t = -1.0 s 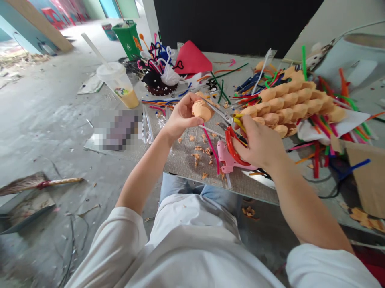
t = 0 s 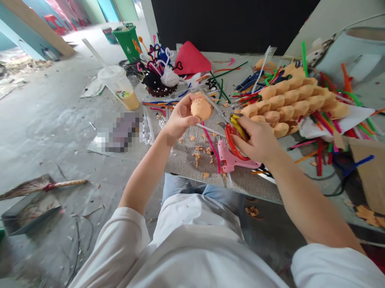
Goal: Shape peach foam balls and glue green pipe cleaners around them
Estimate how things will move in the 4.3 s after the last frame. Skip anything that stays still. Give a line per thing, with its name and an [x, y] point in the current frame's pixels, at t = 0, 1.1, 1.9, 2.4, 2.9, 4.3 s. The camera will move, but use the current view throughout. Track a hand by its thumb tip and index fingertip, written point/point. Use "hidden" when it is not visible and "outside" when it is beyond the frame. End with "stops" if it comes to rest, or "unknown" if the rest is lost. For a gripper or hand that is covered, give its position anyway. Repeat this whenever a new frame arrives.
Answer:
left hand: [197, 122]/[199, 104] [195, 127]/[204, 96] [193, 124]/[205, 97] [193, 125]/[205, 98] [189, 127]/[204, 98] [192, 124]/[207, 103]
right hand: [229, 135]/[242, 134] [226, 139]/[237, 126] [230, 136]/[239, 131] [227, 139]/[238, 127] [228, 135]/[235, 126] [228, 138]/[236, 132]

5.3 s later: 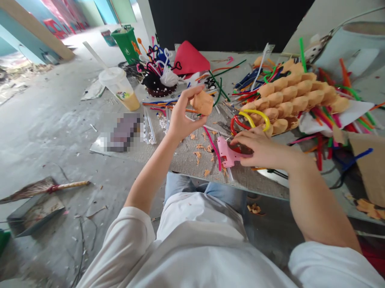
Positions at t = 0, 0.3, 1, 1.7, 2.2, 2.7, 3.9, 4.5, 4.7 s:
peach foam ball: [203, 103] [202, 103] [215, 112] [216, 113] stops
pink glue gun: [230, 154] [232, 147] [266, 134] [262, 136] [261, 136] [252, 144] [257, 139] [252, 145] [256, 140]
left hand: [208, 117]/[201, 90] [208, 114]/[198, 92] [219, 123]/[209, 103] [220, 124]/[212, 105] [223, 126]/[212, 105] [224, 128]/[211, 104] [225, 126]/[211, 105] [226, 129]/[211, 106] [223, 127]/[211, 106]
right hand: [240, 159]/[232, 149] [241, 153]/[234, 143] [243, 134]/[253, 141] [238, 136]/[255, 141] [234, 137]/[254, 142] [232, 141]/[254, 146] [236, 139]/[257, 145] [232, 142]/[254, 146] [233, 141]/[257, 143]

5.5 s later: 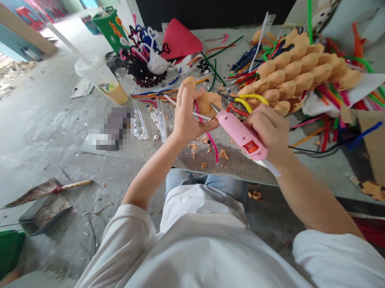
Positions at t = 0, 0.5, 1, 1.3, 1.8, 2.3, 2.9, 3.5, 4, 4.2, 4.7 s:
peach foam ball: [209, 104] [211, 103] [210, 102] [200, 95] [202, 95] [195, 89] [196, 93] [196, 95] stops
pink glue gun: [242, 135] [251, 129] [255, 126] [237, 129] [223, 147] stops
left hand: [222, 122]/[204, 97] [221, 121]/[202, 91] [217, 122]/[205, 92] [200, 107]/[195, 97] [202, 108]/[201, 89] [195, 98]/[196, 87] [197, 105]/[197, 88] [198, 109]/[197, 92] [194, 116]/[198, 84] stops
right hand: [245, 123]/[247, 133] [248, 121]/[254, 132] [239, 126]/[257, 129] [232, 135]/[236, 126] [235, 115]/[242, 101] [230, 113]/[244, 95] [223, 123]/[235, 111] [224, 123]/[237, 112] [225, 121]/[235, 106] [222, 123]/[235, 109] [227, 123]/[237, 115]

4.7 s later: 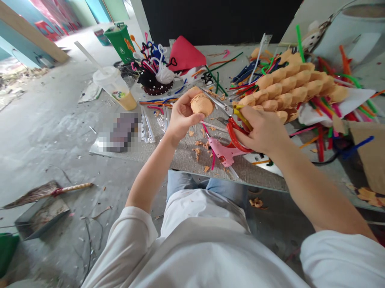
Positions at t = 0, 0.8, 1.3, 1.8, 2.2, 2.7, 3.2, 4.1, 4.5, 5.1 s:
red and yellow scissors: [232, 114] [249, 99] [245, 97] [247, 97] [246, 96] [232, 111] [232, 113] [266, 86] [231, 115] [230, 116]
left hand: [201, 122]/[202, 94] [201, 123]/[206, 92] [213, 127]/[200, 96] [209, 122]/[195, 83] [208, 123]/[196, 90] [205, 128]/[197, 99] [204, 127]/[195, 101] [203, 124]/[195, 101] [204, 120]/[196, 89] [212, 122]/[208, 96]
right hand: [229, 129]/[239, 122] [238, 111]/[247, 113] [240, 113]/[248, 104] [240, 115]/[246, 103] [240, 113]/[249, 101] [229, 128]/[238, 113] [230, 129]/[239, 117] [247, 105]/[249, 106] [237, 121]/[239, 108] [235, 124]/[239, 113]

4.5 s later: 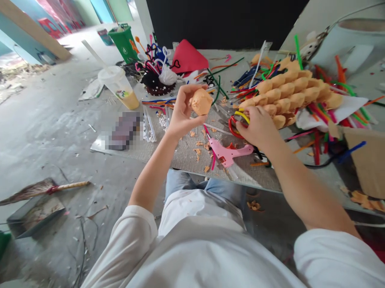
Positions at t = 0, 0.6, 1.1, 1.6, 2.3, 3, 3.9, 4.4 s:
peach foam ball: [202, 102] [207, 106] [200, 104] [197, 108] stops
red and yellow scissors: [232, 118] [231, 118] [241, 108] [228, 119] [230, 120] [232, 120] [232, 119] [234, 118]
left hand: [206, 121]/[200, 91] [213, 123]/[211, 98] [198, 121]/[206, 91] [196, 125]/[209, 94] [197, 125]/[207, 95] [196, 127]/[208, 94] [197, 125]/[207, 97] [197, 126]/[208, 94]
right hand: [237, 123]/[239, 111] [235, 126]/[239, 116] [239, 123]/[247, 108] [220, 138]/[231, 116] [227, 136]/[238, 123] [227, 134]/[239, 117] [227, 133]/[239, 114] [227, 129]/[239, 121]

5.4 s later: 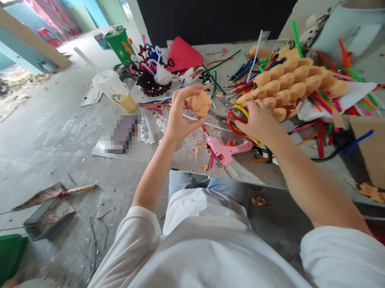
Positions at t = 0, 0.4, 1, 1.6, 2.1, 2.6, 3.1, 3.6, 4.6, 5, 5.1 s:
red and yellow scissors: [232, 113] [224, 115] stops
pink glue gun: [224, 150] [222, 148] [248, 117] [243, 121] [245, 119] [243, 119] [236, 126] [243, 120] [243, 119] [245, 115] [248, 114]
left hand: [205, 119]/[199, 94] [207, 117]/[197, 89] [202, 112]/[194, 93] [203, 112]/[197, 94] [203, 112]/[197, 93] [204, 112]/[196, 93] [213, 117]/[199, 93] [212, 117]/[201, 90] [211, 117]/[199, 90] [210, 117]/[204, 92] [209, 115]/[203, 90]
right hand: [235, 120]/[239, 106] [233, 152]/[226, 147] [229, 123]/[244, 123] [226, 129]/[241, 126] [225, 130]/[240, 125] [226, 129]/[239, 125] [220, 133]/[239, 127] [223, 131]/[241, 124] [222, 131]/[241, 128] [225, 129]/[245, 124] [225, 129]/[246, 123]

